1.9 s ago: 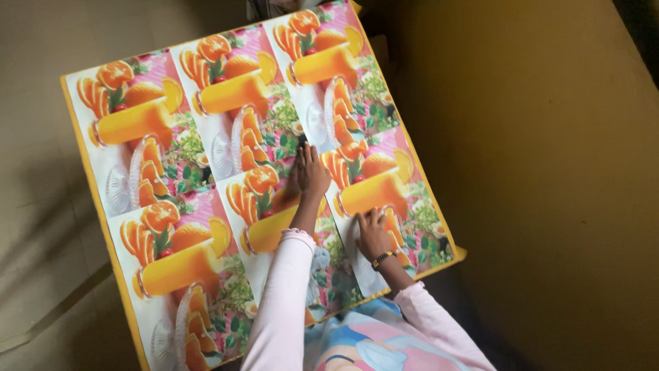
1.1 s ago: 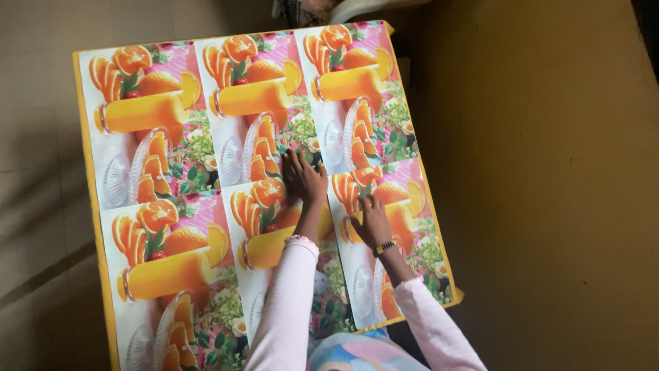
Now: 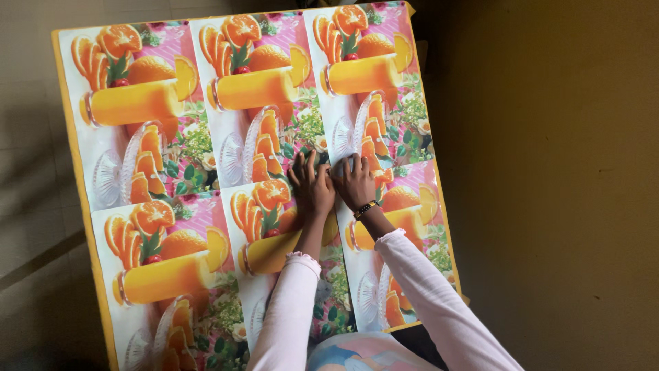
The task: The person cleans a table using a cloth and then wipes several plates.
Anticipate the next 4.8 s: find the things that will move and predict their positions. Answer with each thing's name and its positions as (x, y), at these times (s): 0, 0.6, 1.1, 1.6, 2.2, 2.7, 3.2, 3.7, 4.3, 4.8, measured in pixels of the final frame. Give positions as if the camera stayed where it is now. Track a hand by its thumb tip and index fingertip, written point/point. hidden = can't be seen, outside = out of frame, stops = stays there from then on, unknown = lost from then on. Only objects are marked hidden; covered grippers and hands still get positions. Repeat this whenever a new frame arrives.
left hand: (326, 173)/(327, 167) (330, 173)/(326, 168) (330, 171)/(326, 166) (350, 221)/(356, 211) (406, 295)/(413, 289) (422, 305)/(428, 300) (345, 330)/(342, 323) (356, 325)/(353, 327) stops
right hand: (332, 177)/(346, 158) (338, 179)/(345, 157) (338, 177)/(348, 158) (397, 264)/(396, 250) (472, 315)/(460, 302) (502, 303)/(490, 296) (464, 298)/(460, 290) (461, 302)/(460, 292) (464, 305)/(465, 290) (466, 307)/(464, 292)

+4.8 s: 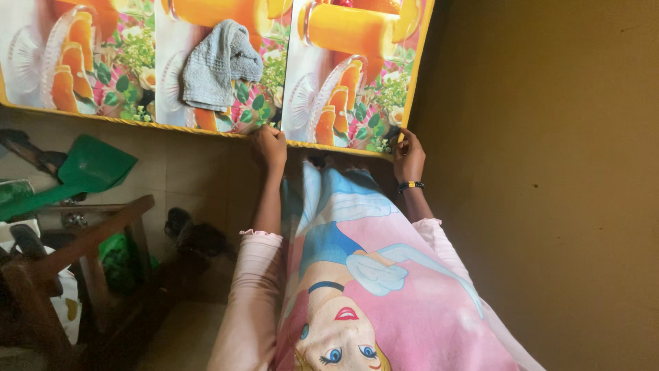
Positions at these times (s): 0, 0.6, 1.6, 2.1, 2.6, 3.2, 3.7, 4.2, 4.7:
left hand: (282, 132)/(276, 135) (282, 135)/(275, 137) (316, 110)/(302, 87) (312, 116)/(300, 90) (311, 115)/(299, 91) (312, 116)/(298, 92) (293, 127)/(279, 106) (280, 136)/(275, 132) (282, 108)/(282, 100)
right hand: (398, 147)/(402, 130) (398, 145)/(402, 129) (399, 136)/(405, 124) (397, 137)/(402, 129) (395, 137)/(400, 133) (396, 138)/(400, 134) (398, 141)/(401, 140) (397, 141)/(402, 140) (417, 108)/(422, 110)

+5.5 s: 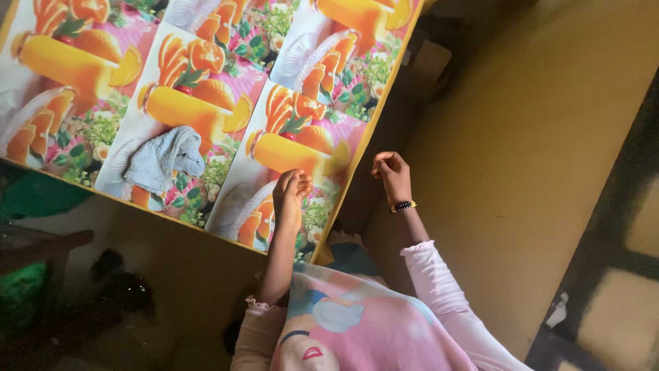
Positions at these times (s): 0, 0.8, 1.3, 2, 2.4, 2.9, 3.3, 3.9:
left hand: (296, 176)/(300, 172) (261, 197)/(268, 190) (269, 175)/(274, 167) (334, 124)/(334, 122) (338, 132)/(333, 125) (342, 134)/(344, 111) (339, 120)/(341, 104) (340, 111)/(345, 97)
right hand: (377, 159)/(377, 159) (341, 174)/(339, 175) (358, 129)/(356, 129) (374, 101)/(381, 96) (371, 106)/(372, 109) (378, 103)/(378, 104) (381, 98)/(382, 101) (384, 94)/(385, 96)

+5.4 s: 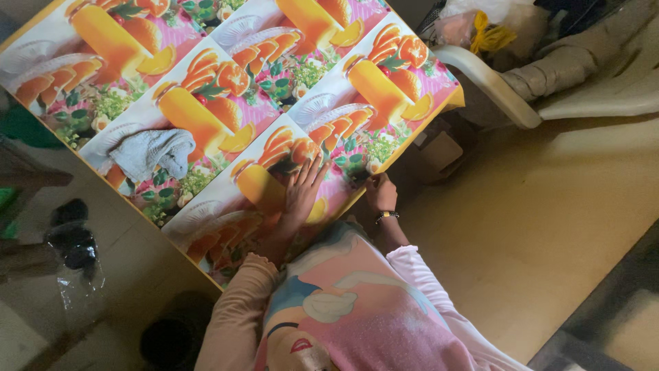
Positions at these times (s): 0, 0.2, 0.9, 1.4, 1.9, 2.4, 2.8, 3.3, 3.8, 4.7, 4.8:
left hand: (314, 184)/(324, 164) (312, 178)/(316, 162) (281, 120)/(272, 101) (287, 111)/(271, 92) (281, 100)/(274, 96) (284, 97)/(273, 90) (285, 97)/(273, 89) (279, 102)/(270, 87) (293, 176)/(285, 153) (332, 213)/(324, 180) (336, 214)/(329, 180)
right hand: (368, 179)/(374, 180) (354, 169)/(356, 169) (302, 160)/(295, 147) (298, 155)/(290, 133) (299, 159)/(293, 144) (296, 154)/(299, 125) (297, 154)/(300, 125) (297, 154)/(288, 144) (300, 158)/(302, 127) (367, 194)/(369, 187) (364, 193)/(366, 186)

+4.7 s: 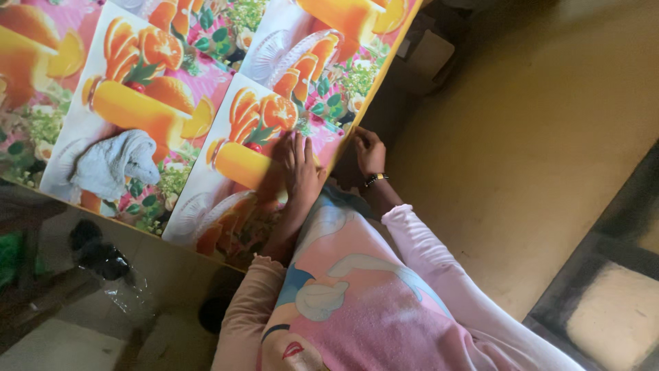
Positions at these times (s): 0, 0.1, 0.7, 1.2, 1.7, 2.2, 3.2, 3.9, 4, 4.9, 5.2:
left hand: (325, 170)/(306, 139) (330, 170)/(311, 137) (328, 170)/(323, 138) (328, 171)/(324, 138) (328, 164)/(318, 134) (244, 97)/(229, 73) (242, 66)/(222, 33) (245, 33)/(218, 9) (253, 44)/(223, 16) (237, 60)/(227, 35) (242, 63)/(226, 29)
right hand: (357, 137)/(358, 129) (354, 137)/(355, 127) (350, 132)/(358, 110) (351, 131)/(360, 110) (350, 128)/(364, 106) (311, 99)/(323, 75) (329, 102)/(359, 86) stops

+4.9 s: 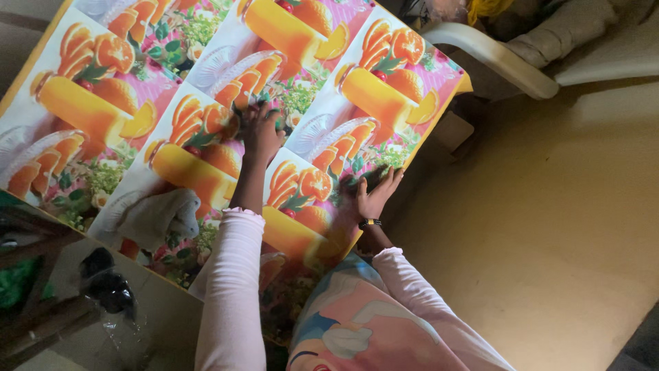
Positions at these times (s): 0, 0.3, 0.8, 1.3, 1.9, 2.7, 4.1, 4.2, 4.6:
left hand: (283, 135)/(279, 115) (288, 138)/(279, 111) (284, 141)/(279, 115) (277, 147)/(268, 144) (278, 161)/(269, 161) (357, 239)/(352, 212) (376, 209)/(370, 183) stops
right hand: (363, 179)/(393, 167) (364, 180)/(393, 167) (365, 181)/(392, 168) (365, 182)/(392, 168) (366, 182)/(392, 168) (389, 210)/(390, 197) (405, 145)/(429, 132) (403, 145)/(431, 130) (406, 141)/(431, 126)

